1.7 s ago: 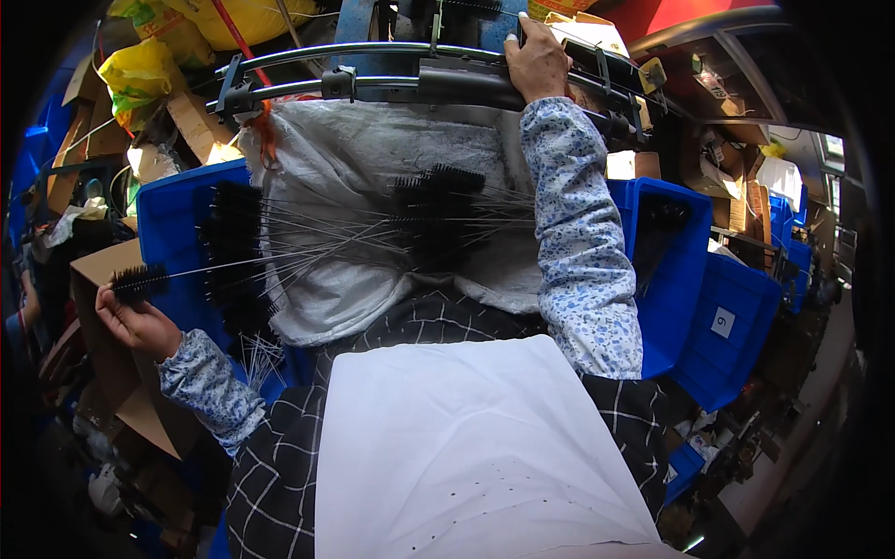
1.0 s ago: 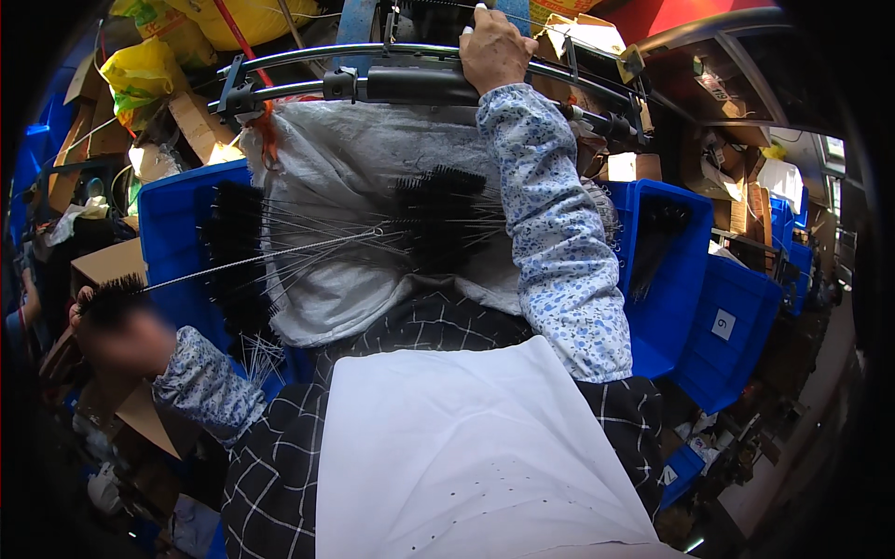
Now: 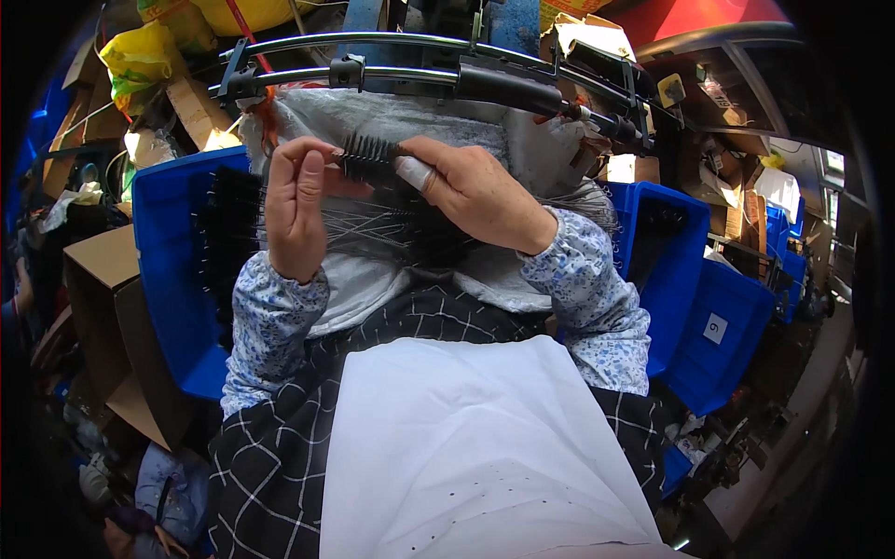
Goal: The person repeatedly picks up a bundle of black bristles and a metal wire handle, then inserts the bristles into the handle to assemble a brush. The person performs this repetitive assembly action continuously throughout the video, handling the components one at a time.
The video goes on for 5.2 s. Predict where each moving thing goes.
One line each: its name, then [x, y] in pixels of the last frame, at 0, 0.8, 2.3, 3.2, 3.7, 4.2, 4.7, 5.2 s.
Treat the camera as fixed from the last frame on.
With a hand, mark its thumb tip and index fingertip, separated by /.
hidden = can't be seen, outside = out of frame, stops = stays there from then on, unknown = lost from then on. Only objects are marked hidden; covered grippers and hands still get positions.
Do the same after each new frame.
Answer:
black bristle wire brush: [392, 158] [520, 7] [520, 10] [484, 75] [457, 127] stops
black bristle wire brush: hidden [255, 203] [199, 204] [424, 90] [516, 24] [528, 13] [501, 6] outside
black bristle wire brush: hidden hidden hidden hidden [247, 227] [220, 216] [156, 238] [197, 222]
machine sliding carriage with black grip: [509, 87] [509, 87] [495, 80] [510, 84] [510, 84] [508, 87] [478, 79] [424, 74]
left hand: [298, 157]/[312, 144] [181, 186]/[187, 185] [105, 232]/[85, 226] [269, 138]/[281, 130] [190, 212]/[193, 220] [135, 209]/[143, 199] [61, 270]/[47, 267] [90, 224]/[80, 210]
right hand: [422, 153]/[414, 138] [535, 21]/[521, 4] [531, 37]/[546, 19] [451, 98]/[444, 80] [524, 29]/[524, 11] [537, 41]/[557, 18] [518, 34]/[534, 13] [480, 22]/[494, 1]

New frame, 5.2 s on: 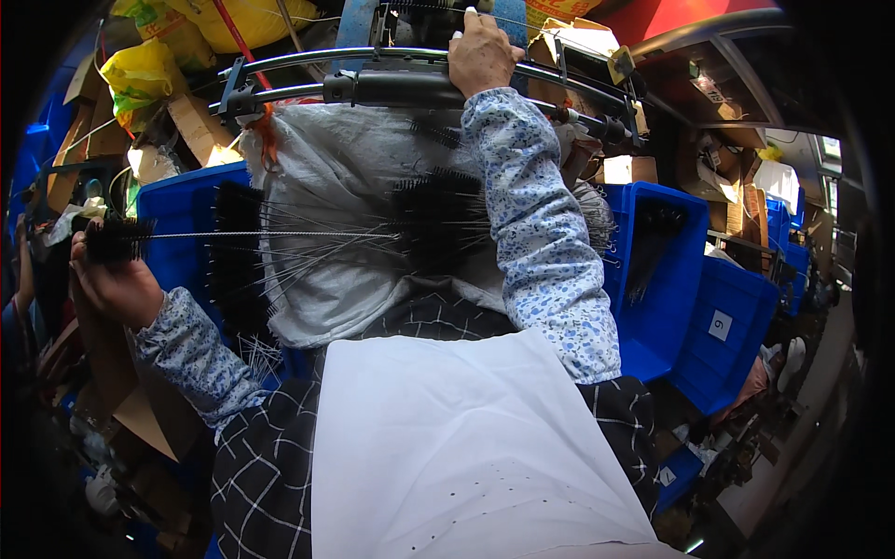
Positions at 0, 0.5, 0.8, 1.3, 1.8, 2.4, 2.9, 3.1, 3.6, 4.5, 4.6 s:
black bristle wire brush: [447, 8] [521, 17] [542, 68] [446, 166] [446, 166] [446, 166] [446, 166] [446, 166] [446, 166] hidden hidden
black bristle wire brush: [203, 235] [223, 207] [285, 164] [514, 41] [502, 31] [501, 18] [457, 9] [437, 8] [519, 17] [446, 143] [446, 143]
black bristle wire brush: hidden hidden hidden hidden [248, 244] [168, 242] [167, 260] [189, 241] [213, 208] [509, 40] [512, 38]
machine sliding carriage with black grip: [411, 88] [498, 90] [488, 94] [488, 94] [488, 94] [481, 93] [432, 88] [410, 85] [505, 88] [490, 91] [490, 91]
left hand: [101, 236]/[91, 223] [99, 224]/[92, 207] [157, 164]/[165, 144] [203, 208]/[206, 206] [182, 239]/[188, 240] [78, 282]/[66, 279] [76, 295]/[62, 296] [88, 265]/[69, 264] [103, 241]/[97, 227] [224, 191]/[226, 185] [217, 207]/[211, 204]
right hand: [462, 34]/[476, 13] [557, 34]/[559, 23] [577, 92]/[573, 77] [506, 46]/[509, 34] [503, 36]/[503, 17] [518, 46]/[534, 25] [477, 33]/[492, 14] [462, 27]/[473, 8] [545, 35]/[548, 26] [499, 49]/[500, 33] [513, 38]/[515, 25]

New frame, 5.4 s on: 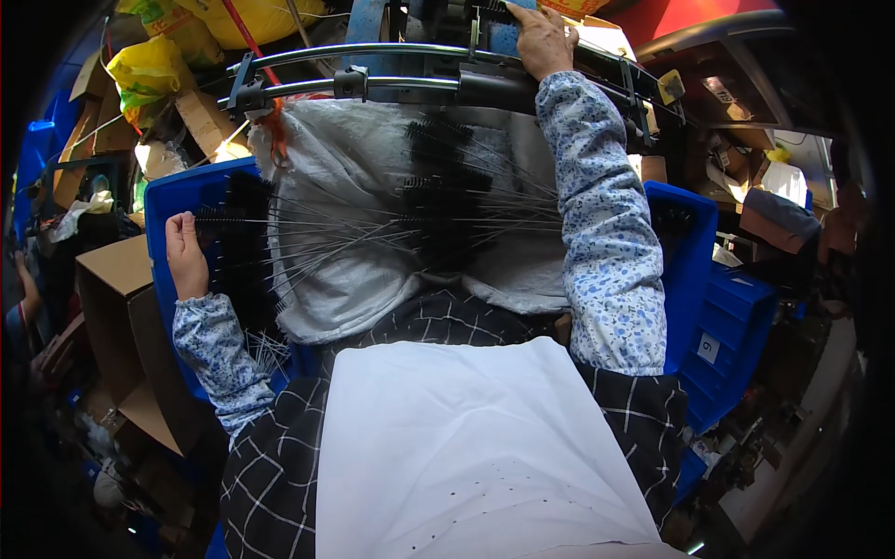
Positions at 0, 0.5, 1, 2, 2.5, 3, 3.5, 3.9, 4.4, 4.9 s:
black bristle wire brush: [509, 8] [510, 12] [468, 5] [548, 23] hidden hidden hidden hidden hidden hidden
black bristle wire brush: [252, 221] [202, 228] [169, 261] [238, 193] [390, 162] [514, 26] [512, 15] [521, 17] [491, 8] [461, 5]
black bristle wire brush: hidden hidden hidden hidden hidden hidden [251, 207] [200, 214] [159, 270] [197, 243]
machine sliding carriage with black grip: [502, 88] [489, 87] [443, 82] [502, 90] [502, 90] [502, 90] [502, 90] [501, 91] [464, 84] [428, 87]
left hand: [187, 214]/[194, 218] [104, 238]/[106, 235] [73, 307]/[75, 296] [131, 199]/[137, 188] [298, 166]/[308, 159] [217, 205]/[219, 208] [182, 198]/[190, 196] [107, 220]/[94, 213] [71, 284]/[58, 281] [96, 250]/[69, 245]
right hand: [522, 25]/outside [525, 41]/[540, 18] [487, 30]/[499, 12] [596, 49]/[592, 43] [418, 154]/[414, 138] [518, 30]/[516, 17] [523, 26]/[513, 9] [537, 45]/[555, 25] [503, 36]/[519, 16] [478, 33]/[489, 14]

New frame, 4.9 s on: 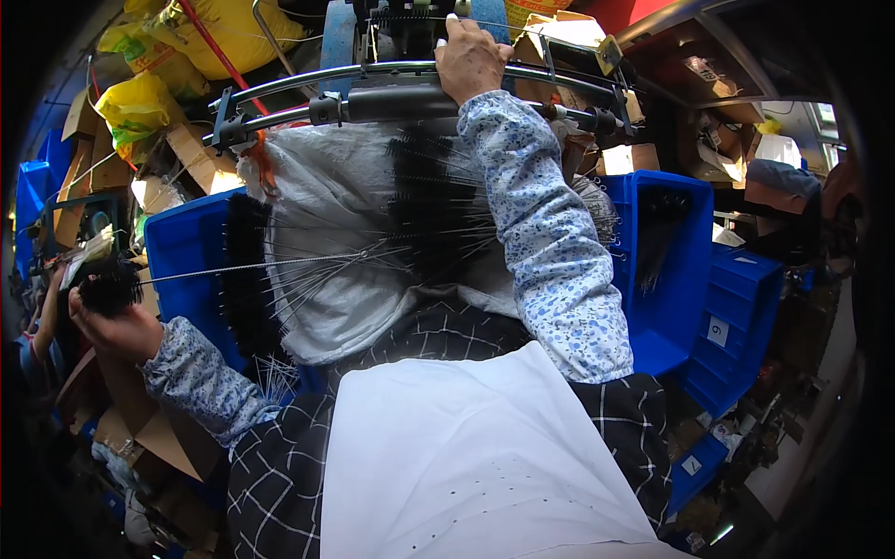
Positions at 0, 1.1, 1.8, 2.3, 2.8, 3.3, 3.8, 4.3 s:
black bristle wire brush: [427, 18] [433, 146] hidden hidden hidden hidden hidden hidden
black bristle wire brush: [196, 275] [360, 192] [509, 41] [496, 35] [503, 24] [478, 20] [437, 14] [486, 22]
black bristle wire brush: hidden hidden hidden hidden [263, 209] [205, 231] [195, 253] [205, 225]
machine sliding carriage with black grip: [403, 103] [486, 100] [486, 100] [486, 100] [488, 95] [462, 95] [414, 99] [474, 97]
left hand: [102, 287]/[76, 284] [260, 183]/[265, 171] [215, 188]/[215, 180] [234, 187]/[231, 185] [214, 192]/[219, 198] [88, 242]/[90, 227] [74, 279]/[73, 262] [83, 263]/[82, 248]
right hand: [446, 44]/[455, 23] [417, 198]/[404, 175] [510, 43]/[509, 31] [502, 42]/[499, 29] [510, 39]/[510, 15] [496, 45]/[508, 24] [454, 39]/[462, 25] [504, 44]/[511, 26]

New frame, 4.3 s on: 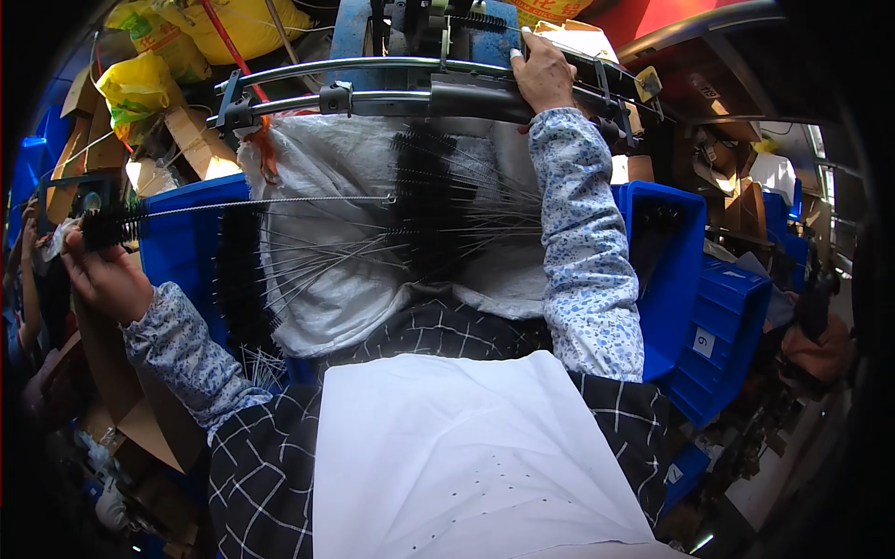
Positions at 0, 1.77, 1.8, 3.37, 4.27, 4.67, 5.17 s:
black bristle wire brush: [203, 207] [501, 22] [501, 22] [516, 23] hidden hidden hidden
black bristle wire brush: hidden [240, 205] [231, 204] [211, 198] [500, 51] [495, 32] [507, 22]
black bristle wire brush: hidden hidden hidden hidden hidden [250, 224] [213, 211]
machine sliding carriage with black grip: [481, 98] [492, 98] [492, 98] [500, 93] [490, 95] stops
left hand: [76, 238]/[76, 221] [151, 188]/[161, 186] [140, 193]/[150, 189] [90, 226]/[85, 213] [224, 160]/[230, 155] [215, 210]/[216, 216] [133, 204]/[140, 200]
right hand: [516, 48]/[525, 32] [511, 30]/[495, 12] [511, 31]/[498, 12] [534, 44]/[544, 30] [502, 55]/[501, 40] [497, 37]/[495, 22] [534, 47]/[546, 29]

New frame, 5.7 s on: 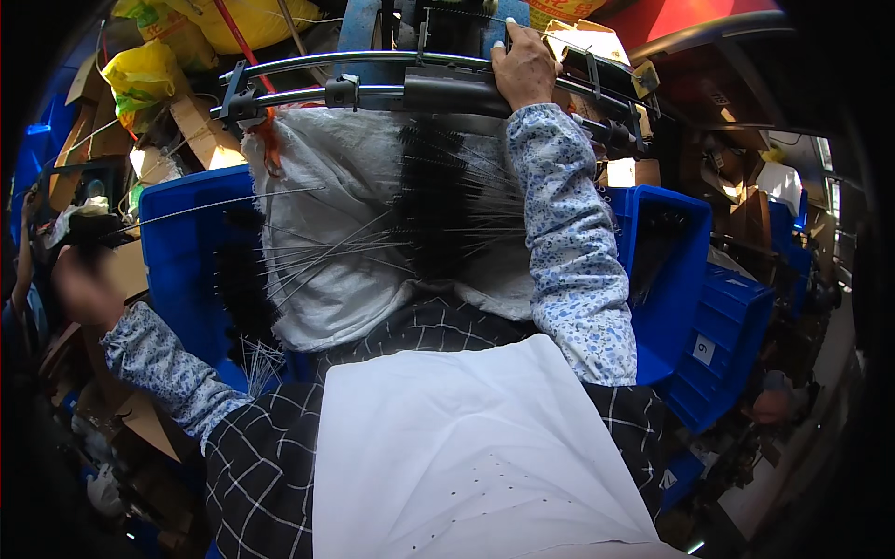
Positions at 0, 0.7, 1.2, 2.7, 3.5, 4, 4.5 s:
black bristle wire brush: [482, 15] [505, 21] [556, 42] hidden hidden hidden hidden
black bristle wire brush: [165, 217] [178, 207] [255, 163] [511, 20] [497, 16] [461, 6] [524, 24]
black bristle wire brush: hidden hidden hidden [269, 228] [259, 235] [229, 229] [199, 211]
machine sliding carriage with black grip: [456, 92] [479, 95] [501, 100] [501, 100] [473, 95] [432, 93] [506, 101]
left hand: [70, 257]/[71, 245] [77, 248]/[75, 233] [151, 153]/[163, 138] [206, 221]/[223, 217] [179, 232]/[186, 232] [90, 229]/[97, 208] [76, 259]/[76, 246]
right hand: [499, 44]/[512, 23] [519, 49]/[531, 28] [602, 75]/[595, 66] [526, 32]/[508, 14] [513, 45]/[527, 23] [478, 37]/[490, 17] [548, 40]/[551, 31]

